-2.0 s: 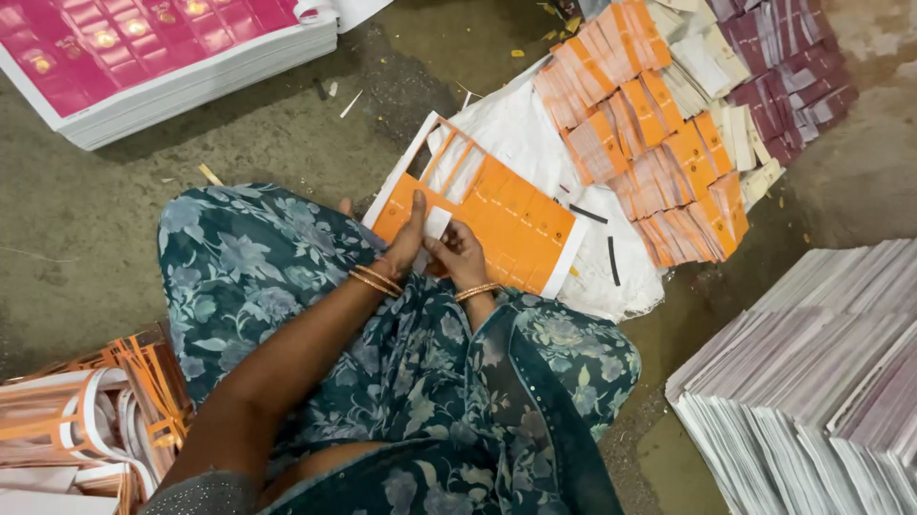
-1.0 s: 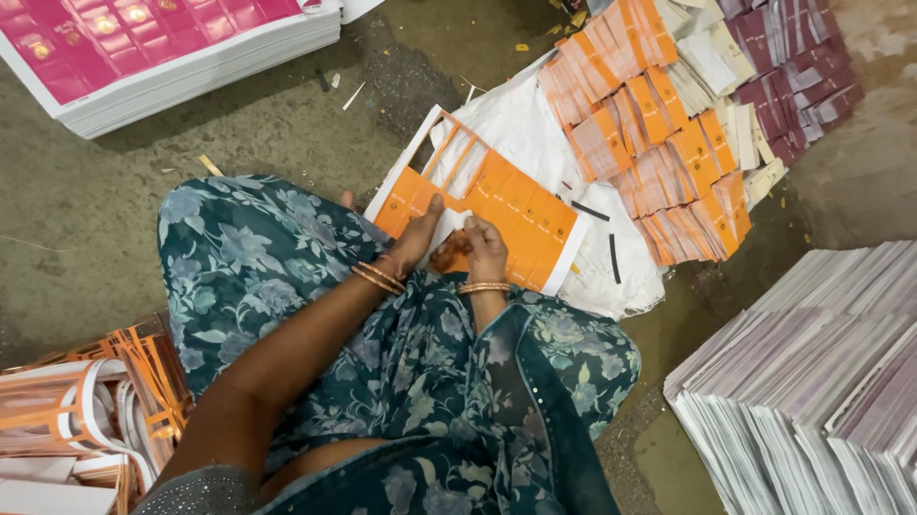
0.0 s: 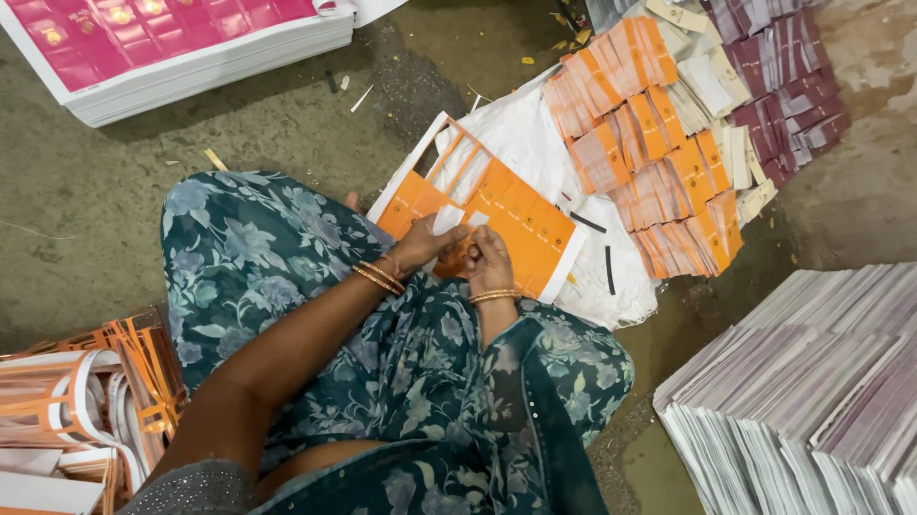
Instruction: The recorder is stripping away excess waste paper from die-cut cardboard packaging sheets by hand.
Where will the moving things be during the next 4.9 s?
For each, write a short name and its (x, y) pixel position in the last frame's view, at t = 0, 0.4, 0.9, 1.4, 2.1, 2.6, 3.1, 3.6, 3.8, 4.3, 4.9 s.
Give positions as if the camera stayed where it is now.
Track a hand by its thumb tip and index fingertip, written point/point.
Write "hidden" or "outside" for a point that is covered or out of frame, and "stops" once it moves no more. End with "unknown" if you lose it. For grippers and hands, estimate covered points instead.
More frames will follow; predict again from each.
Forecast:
bundle of orange tags: (454, 233) (450, 233) (448, 233) (448, 234) (448, 241) (434, 230) (538, 207) (643, 143) (636, 130) (626, 129) (631, 162)
left hand: (466, 229)/(462, 232) (468, 229)/(459, 227) (461, 222)/(457, 230) (459, 218)/(455, 230) (451, 212)/(448, 238) (424, 193)/(438, 220) (426, 189)/(445, 186) (435, 183)/(452, 187) (434, 181)/(452, 185) (432, 179)/(450, 184) (427, 185)/(448, 195)
right hand: (484, 231)/(480, 229) (465, 234)/(464, 230) (464, 231)/(460, 230) (464, 231)/(460, 232) (462, 221)/(454, 226) (453, 221)/(445, 222) (547, 196)/(550, 196) (636, 156)/(646, 149) (621, 150)/(638, 143) (618, 144)/(635, 130) (590, 164)/(602, 155)

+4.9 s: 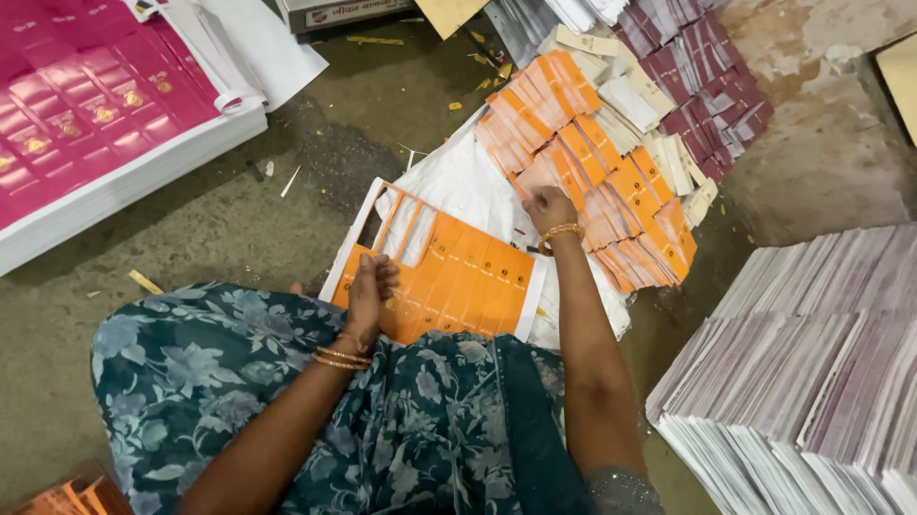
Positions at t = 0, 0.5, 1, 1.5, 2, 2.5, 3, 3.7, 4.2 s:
orange die-cut cardboard sheets: (433, 273) (433, 273) (447, 278) (434, 286) (439, 285) (441, 287) (450, 288) stops
bundle of orange tags: hidden hidden hidden hidden (462, 256) (464, 259) (467, 255) (580, 206) (575, 185)
left hand: (363, 257)/(390, 260) (454, 259)/(437, 236) (464, 247)/(442, 240) (463, 238)/(430, 245) (450, 214)/(450, 252) (450, 211)/(452, 248) (447, 213)/(451, 249) (469, 240)/(449, 221) (484, 277)/(452, 241)
right hand: (527, 201)/(537, 190) (479, 256)/(484, 240) (478, 260)/(465, 246) (471, 241)/(471, 237) (480, 231)/(479, 243) (489, 229)/(483, 249) (484, 230)/(482, 233) (604, 223)/(595, 222) (599, 199)/(573, 216)

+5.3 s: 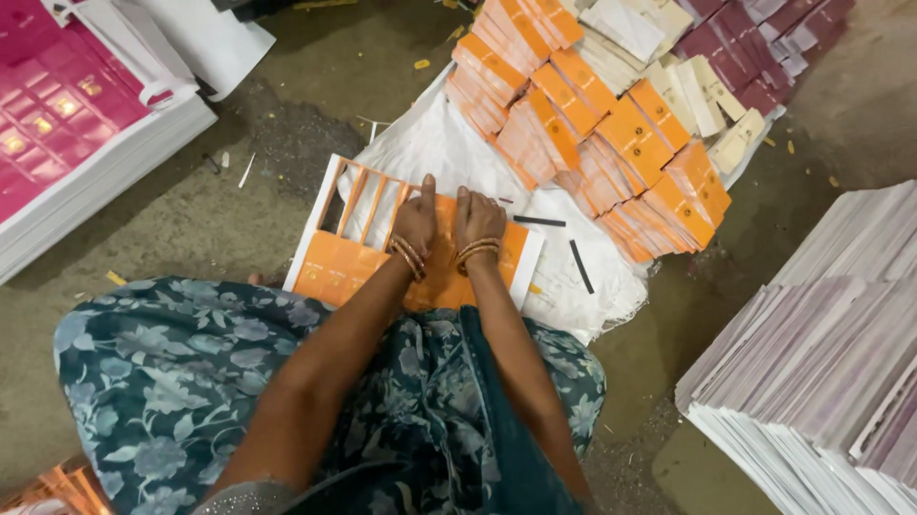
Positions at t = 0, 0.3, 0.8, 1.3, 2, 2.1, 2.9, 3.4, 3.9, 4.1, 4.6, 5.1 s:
bundle of orange tags: (443, 226) (442, 232) (433, 243) (539, 239) (571, 204) (566, 201) (557, 220) stops
bundle of orange tags: hidden hidden hidden hidden hidden hidden (453, 240) (443, 239) (435, 260) (446, 260) (572, 223) (561, 211)
left hand: (430, 179)/(431, 216) (426, 183)/(435, 218) (430, 206)/(439, 207) (432, 207)/(436, 215) (465, 244)/(432, 218) (466, 240)/(430, 215) (440, 191)/(433, 223) (424, 196)/(437, 221) (440, 204)/(447, 219) (440, 209)/(449, 221) (450, 211)/(442, 221) (535, 238)/(523, 201)
right hand: (462, 191)/(464, 208) (464, 187)/(466, 207) (431, 232)/(442, 217) (564, 233)/(564, 235) (591, 218)/(579, 230) (589, 216)/(575, 235) (470, 207)/(474, 219) (475, 199)/(484, 203) (423, 275)/(429, 263) (454, 247)/(459, 253) (613, 233)/(589, 243) (575, 222)/(584, 237)

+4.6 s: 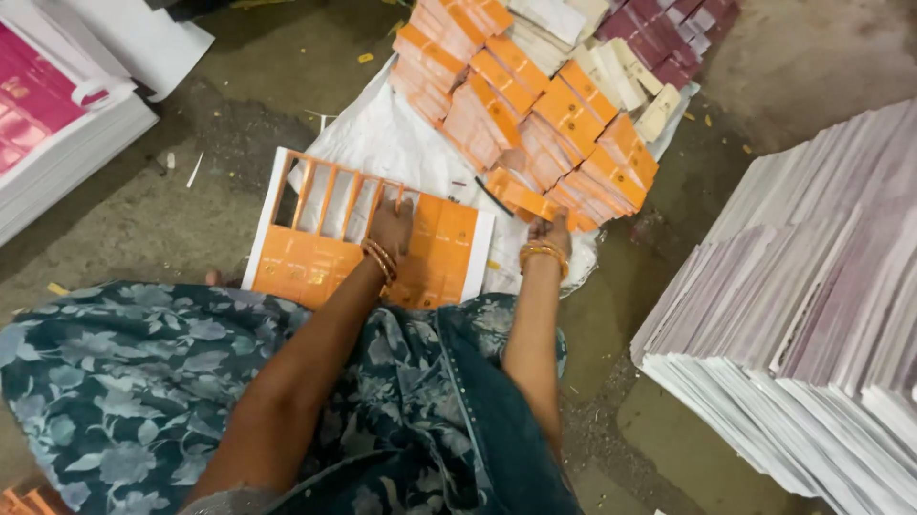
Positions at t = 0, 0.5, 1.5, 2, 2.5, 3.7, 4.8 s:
bundle of orange tags: (513, 196) (513, 196) (490, 202) (492, 197) (523, 201) (523, 191) (523, 191)
bundle of orange tags: (527, 202) (521, 189) (500, 196) (499, 192) (527, 196) (525, 186) (526, 186)
left hand: (409, 200)/(401, 211) (493, 217)/(478, 182) (504, 281)/(499, 254) (495, 275)/(499, 261) (500, 274)/(500, 259) (473, 183)/(465, 179) (508, 173)/(500, 181)
right hand: (565, 207)/(545, 220) (529, 201)/(539, 215) (515, 210)/(521, 220) (490, 226)/(518, 201) (516, 228)/(534, 205) (530, 199)/(528, 212) (513, 211)/(524, 218)

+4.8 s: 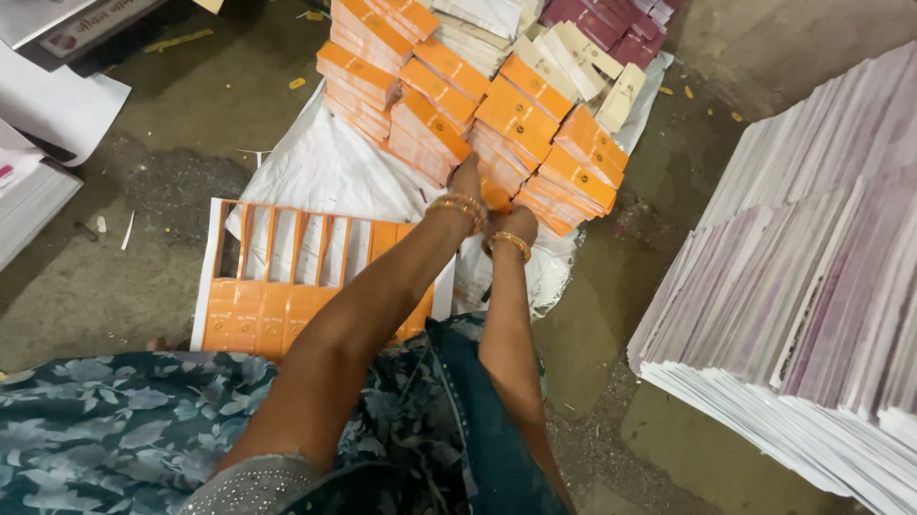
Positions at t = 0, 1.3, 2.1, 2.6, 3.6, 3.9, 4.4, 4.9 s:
orange die-cut cardboard sheets: (324, 285) (315, 284) (321, 271) (328, 256) (324, 273) stops
bundle of orange tags: (491, 193) (459, 196) (459, 196) (459, 196) hidden hidden hidden hidden
bundle of orange tags: (493, 187) (469, 183) (469, 183) (469, 183) (469, 183) (469, 183) (469, 183) hidden
bundle of orange tags: hidden (365, 270) (353, 259) (307, 332) (461, 197) (391, 253) (462, 198) (479, 178)
left hand: (481, 171)/(477, 179) (368, 216)/(376, 238) (376, 233)/(363, 215) (377, 224)/(383, 220) (397, 265)/(376, 236) (447, 204)/(439, 181) (454, 181)/(451, 190) (401, 238)/(382, 223)
right hand: (492, 210)/(506, 216) (392, 208)/(406, 218) (388, 201)/(396, 204) (369, 302)/(359, 292) (508, 185)/(505, 191) (455, 230)/(453, 228) (506, 198)/(508, 194) (517, 190)/(517, 191)

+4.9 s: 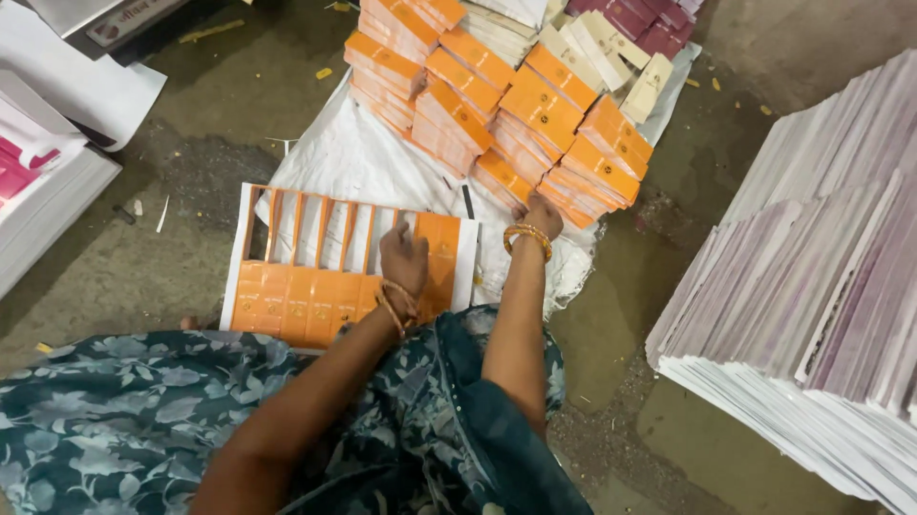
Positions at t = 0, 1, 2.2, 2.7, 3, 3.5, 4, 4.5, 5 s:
orange die-cut cardboard sheets: (350, 270) (350, 270) (350, 266) (355, 263) (346, 252) (345, 280) stops
bundle of orange tags: hidden hidden (426, 253) (429, 253) (496, 217) (489, 230) (474, 197) (520, 190) (501, 183)
left hand: (422, 237)/(403, 222) (439, 234)/(411, 229) (413, 202)/(430, 237) (428, 230)/(427, 220) (415, 211)/(425, 217) (460, 222)/(426, 194) (473, 211)/(475, 216) (496, 223)/(494, 217) (458, 263)/(437, 244)
right hand: (536, 192)/(536, 193) (537, 202)/(532, 213) (474, 201)/(477, 220) (429, 261)/(434, 242) (506, 212)/(509, 211) (491, 222)/(492, 214) (484, 225)/(479, 217) (542, 209)/(540, 213) (528, 193)/(524, 215)

